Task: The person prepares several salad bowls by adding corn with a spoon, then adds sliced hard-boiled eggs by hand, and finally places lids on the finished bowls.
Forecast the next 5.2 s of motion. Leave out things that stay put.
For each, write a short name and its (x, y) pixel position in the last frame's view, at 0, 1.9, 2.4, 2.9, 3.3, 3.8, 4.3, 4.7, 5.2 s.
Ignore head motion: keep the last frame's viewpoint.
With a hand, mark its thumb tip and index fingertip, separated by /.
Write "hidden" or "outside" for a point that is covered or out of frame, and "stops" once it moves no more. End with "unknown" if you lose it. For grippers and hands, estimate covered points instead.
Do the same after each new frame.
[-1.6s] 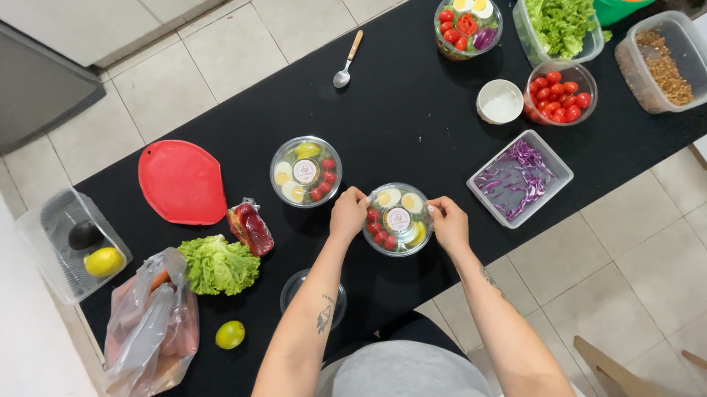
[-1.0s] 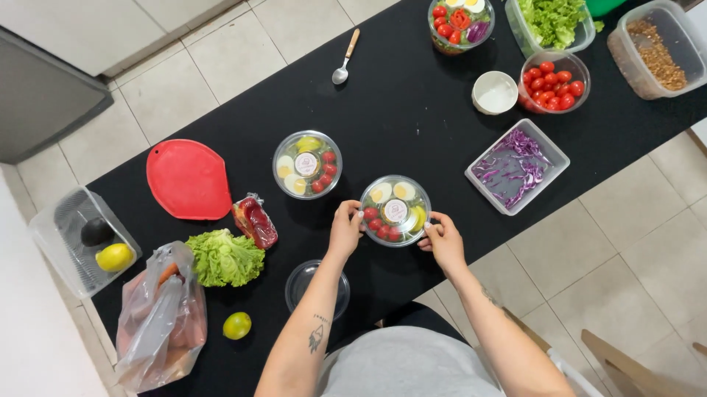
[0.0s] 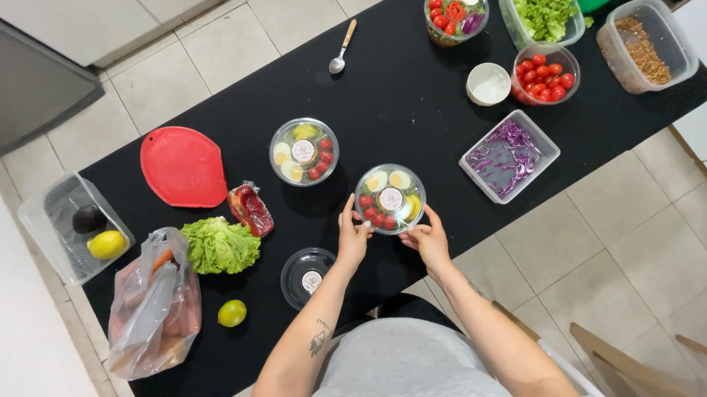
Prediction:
lidded salad bowl with eggs, tomatoes and lemon wedges: (390, 200) (374, 122) stops
salad bowl with eggs, tomatoes and purple cabbage: (456, 15) (454, 10) (453, 37) (474, 99) (383, 210) (374, 224) stops
clear round plastic lid with sticker: (312, 280) (312, 280) (312, 280) (324, 275) (335, 263) (331, 254) (376, 201) (376, 211) (376, 216)
right hand: (411, 230)/(426, 207) (460, 40)/(477, 47) (454, 65)/(473, 60) (495, 134)/(510, 106) (414, 228)/(413, 198) (399, 229)/(395, 219) (413, 207)/(412, 197) (408, 213)/(410, 201) (407, 212)/(410, 211)

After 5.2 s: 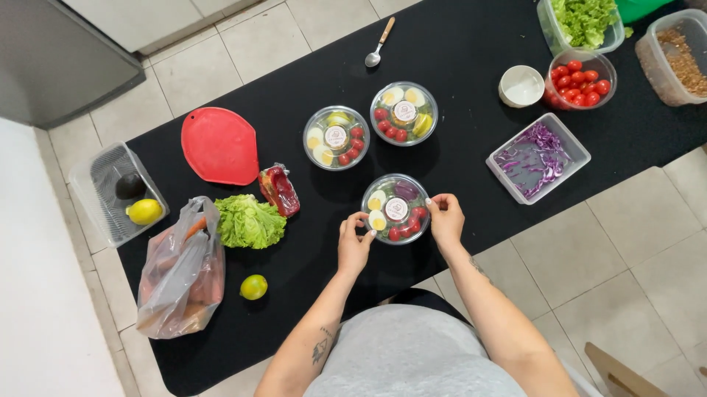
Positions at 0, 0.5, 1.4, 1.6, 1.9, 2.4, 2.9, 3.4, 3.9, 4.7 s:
left hand: (372, 234)/(366, 218) (385, 241)/(364, 220) (372, 233)/(365, 219) (375, 234)/(365, 221) (377, 235)/(366, 223) (371, 223)/(365, 222) (355, 202)/(357, 198) (359, 187)/(362, 187) (363, 185)/(370, 184) (370, 181)/(371, 180)
right hand: (429, 201)/(432, 200) (430, 215)/(432, 209) (426, 212)/(432, 195) (425, 201)/(425, 181) (424, 185)/(415, 178) (419, 176)/(417, 179) (420, 178)/(417, 181) (418, 178)/(416, 182) (404, 171)/(407, 179) (405, 174)/(408, 177)

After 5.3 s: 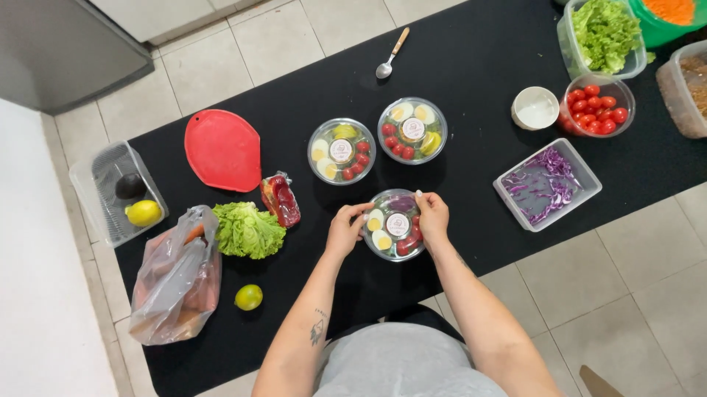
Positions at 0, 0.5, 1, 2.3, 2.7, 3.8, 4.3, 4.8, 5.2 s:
left hand: (366, 219)/(372, 208) (363, 231)/(370, 208) (367, 236)/(372, 209) (387, 260)/(371, 211) (390, 261)/(369, 210) (390, 257)/(365, 213) (379, 252)/(360, 218) (378, 249)/(359, 221) (365, 232)/(364, 221)
right hand: (418, 193)/(416, 199) (421, 201)/(418, 201) (433, 225)/(431, 235) (421, 255)/(426, 251) (416, 259)/(425, 251) (421, 253)/(428, 249) (426, 247)/(430, 243) (434, 240)/(437, 233) (432, 218)/(432, 215)

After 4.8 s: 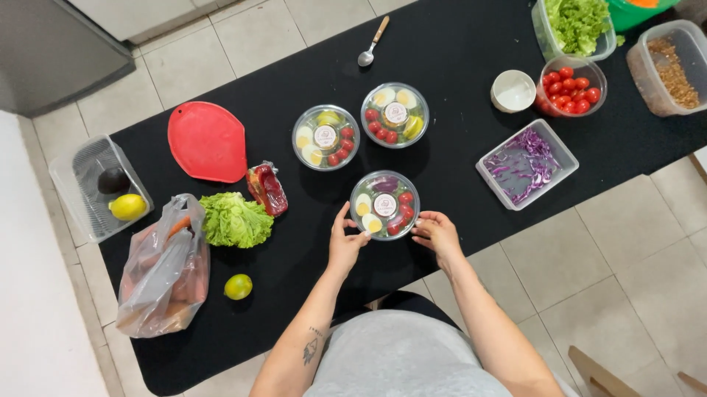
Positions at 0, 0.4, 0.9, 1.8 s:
left hand: (365, 232)/(345, 206) (351, 217)/(350, 207) (318, 187)/(308, 181) (309, 160)/(292, 148)
right hand: (419, 222)/(422, 215) (417, 201)/(416, 199) (431, 158)/(434, 154) (440, 137)/(442, 130)

